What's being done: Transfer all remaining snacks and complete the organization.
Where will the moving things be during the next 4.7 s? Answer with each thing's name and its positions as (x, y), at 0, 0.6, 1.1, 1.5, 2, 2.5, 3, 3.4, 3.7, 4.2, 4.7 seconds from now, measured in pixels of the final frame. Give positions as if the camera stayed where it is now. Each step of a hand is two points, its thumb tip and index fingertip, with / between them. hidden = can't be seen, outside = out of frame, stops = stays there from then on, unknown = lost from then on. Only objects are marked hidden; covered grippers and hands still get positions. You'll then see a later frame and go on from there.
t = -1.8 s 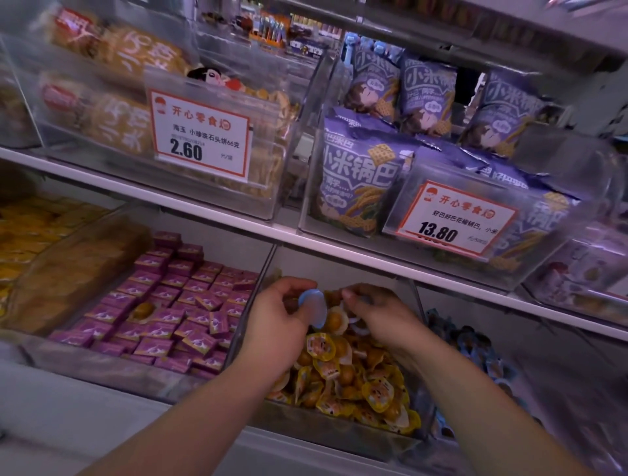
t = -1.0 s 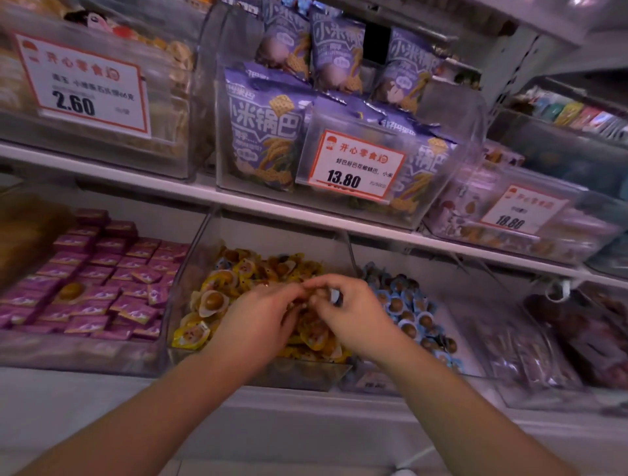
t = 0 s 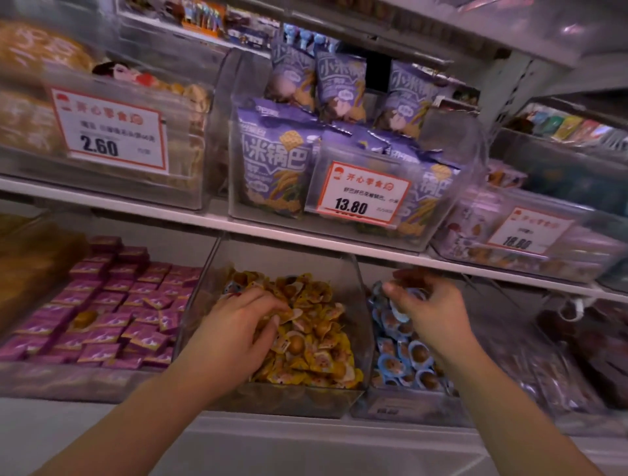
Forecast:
handful of blue snack cups: hidden hidden hidden hidden hidden hidden hidden (271, 331) (273, 314) (272, 318) (252, 288)
left hand: (277, 317)/(287, 311) (211, 282)/(211, 263) (207, 281)/(208, 258) (208, 281)/(209, 257) (207, 279)/(208, 260) (208, 280)/(208, 255) (247, 290)/(262, 262) (279, 336)/(285, 310) (270, 318)/(269, 304) (277, 331)/(288, 294) (261, 285)/(268, 276)
right hand: (384, 286)/(392, 281) (245, 288)/(240, 277) (241, 310)/(238, 298) (240, 315)/(242, 297) (227, 314)/(217, 296) (221, 307)/(226, 298) (256, 298)/(254, 277) (283, 345)/(271, 320) (302, 316)/(290, 304) (298, 335)/(281, 307) (308, 290)/(312, 293)

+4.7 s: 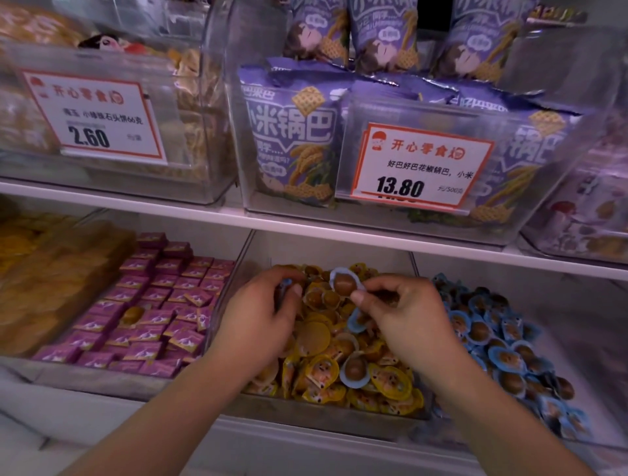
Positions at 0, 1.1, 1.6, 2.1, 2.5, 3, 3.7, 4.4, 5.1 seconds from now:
handful of blue snack cups: (286, 288) (338, 338) (305, 297) (347, 304) (386, 306) (442, 321) hidden hidden hidden
blue egg-shaped snack cup: (343, 282) (357, 297) (316, 304) hidden hidden hidden hidden hidden hidden
left hand: (296, 284)/(303, 273) (357, 351)/(338, 328) (313, 281)/(326, 287) (357, 300)/(348, 292) (381, 299)/(372, 253) (407, 303)/(407, 266) (269, 301)/(277, 294) (234, 293)/(242, 264) (236, 294)/(247, 265)
right hand: (351, 290)/(354, 295) (371, 301)/(368, 296) (330, 304)/(320, 295) (364, 275)/(333, 285) (352, 307)/(337, 300) (444, 282)/(442, 289) (403, 275)/(389, 270) (280, 302)/(280, 288) (288, 288)/(295, 288)

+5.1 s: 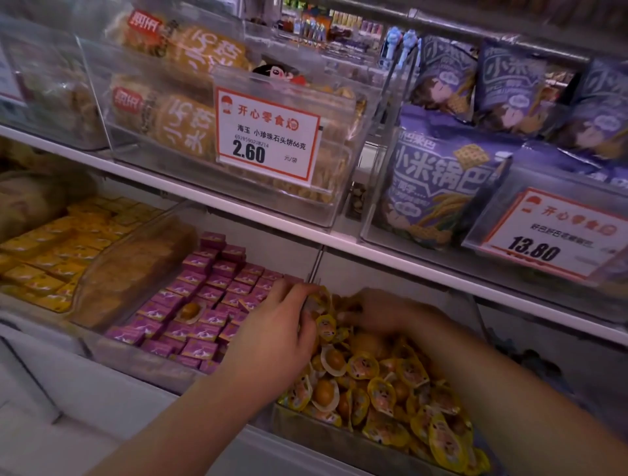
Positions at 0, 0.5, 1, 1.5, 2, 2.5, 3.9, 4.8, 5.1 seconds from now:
small bunch of blue snack cups: hidden hidden (381, 319) (364, 324) (352, 310) (354, 313) (349, 304) (451, 367) (562, 350)
left hand: (311, 312)/(322, 286) (311, 311)/(325, 285) (384, 337)/(388, 291) (368, 325)/(376, 306) (353, 311)/(360, 289) (355, 316)/(364, 296) (348, 307)/(359, 287) (436, 352)/(439, 308) (436, 374)/(433, 347)
right hand: (339, 313)/(343, 314) (325, 330)/(331, 330) (377, 316)/(369, 318) (423, 327)/(412, 328) (384, 322)/(384, 315) (383, 316)/(383, 312) (372, 322)/(364, 302) (436, 345)/(423, 350) (524, 336)/(533, 346)

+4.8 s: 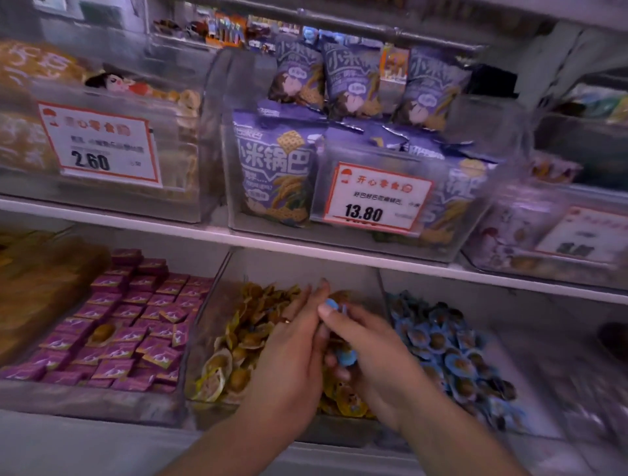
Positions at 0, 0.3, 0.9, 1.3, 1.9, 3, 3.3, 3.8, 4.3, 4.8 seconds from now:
small bunch of blue snack cups: (338, 329) (433, 295) hidden hidden hidden hidden hidden hidden hidden hidden
blue egg-shaped snack cup: hidden hidden hidden hidden hidden (293, 356) (287, 336) (302, 324) (302, 336) hidden
pair of blue snack cups: hidden hidden hidden hidden hidden (341, 367) (333, 361) (344, 313) (306, 353) (306, 345)
left hand: (324, 319)/(328, 280) (331, 339)/(337, 316) (299, 370)/(293, 344) (301, 375)/(295, 334) (301, 382)/(298, 351) (291, 356)/(297, 328) (287, 331)/(296, 318) (296, 321)/(298, 310) (280, 336)/(289, 322) (271, 346)/(282, 341)
right hand: (318, 312)/(315, 319) (405, 290)/(413, 297) (268, 307)/(273, 305) (245, 322)/(257, 319) (245, 293)/(234, 295) (338, 325)/(325, 306) (321, 376)/(321, 336) (348, 314)/(341, 299) (306, 340)/(307, 319) (289, 363)/(285, 322)

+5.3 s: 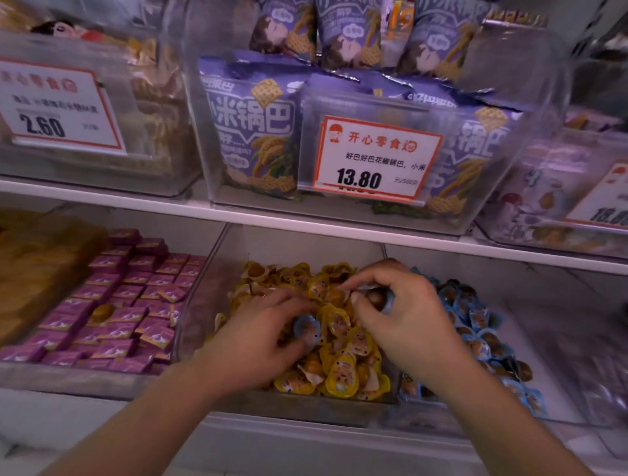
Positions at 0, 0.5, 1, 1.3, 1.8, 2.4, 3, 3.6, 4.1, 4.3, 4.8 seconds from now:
blue egg-shaped snack cup: (307, 332) (332, 311) hidden hidden hidden hidden hidden hidden hidden hidden hidden
small bunch of blue snack cups: hidden hidden hidden hidden hidden hidden hidden (273, 271) (181, 296) (147, 291) (164, 295)
left hand: (314, 334)/(318, 310) (340, 311)/(336, 286) (307, 331)/(302, 300) (309, 358)/(305, 324) (288, 350)/(279, 332) (282, 341)/(275, 329) (282, 345)/(272, 334) (254, 265)/(276, 273) (188, 268)/(205, 255) (147, 263)/(166, 252) (161, 265)/(179, 256)
right hand: (352, 293)/(341, 292) (441, 275)/(432, 278) (444, 307)/(446, 291) (288, 302)/(267, 309) (274, 311)/(278, 276) (314, 271)/(321, 260) (260, 271)/(261, 257) (256, 285)/(246, 256) (253, 297)/(258, 290) (254, 310)/(264, 295) (307, 256)/(301, 252)

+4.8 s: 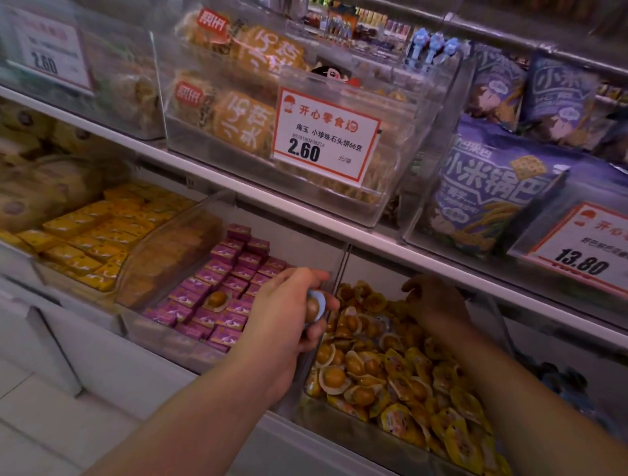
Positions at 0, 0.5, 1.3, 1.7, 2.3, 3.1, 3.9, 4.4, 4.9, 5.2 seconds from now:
yellow egg-shaped snack cup: (217, 299) (217, 299) (217, 299) (217, 299) (217, 299) (217, 299) (233, 266) hidden hidden hidden
small bunch of blue snack cups: (313, 307) (325, 313) (392, 339) (469, 353) hidden hidden hidden hidden hidden hidden
left hand: (318, 279)/(330, 274) (331, 286)/(341, 281) (394, 325)/(402, 314) (489, 358)/(480, 324) (478, 386)/(477, 375) (205, 294)/(206, 275) (187, 282)/(205, 259) (419, 396)/(418, 373) (442, 410)/(439, 332) (384, 311)/(374, 288)
right hand: (407, 297)/(401, 290) (363, 339)/(368, 320) (417, 323)/(418, 341) (473, 327)/(436, 326) (607, 350)/(585, 359) (264, 299)/(254, 274) (220, 271)/(227, 240) (453, 359)/(439, 345) (505, 363)/(482, 355) (507, 367)/(491, 355)

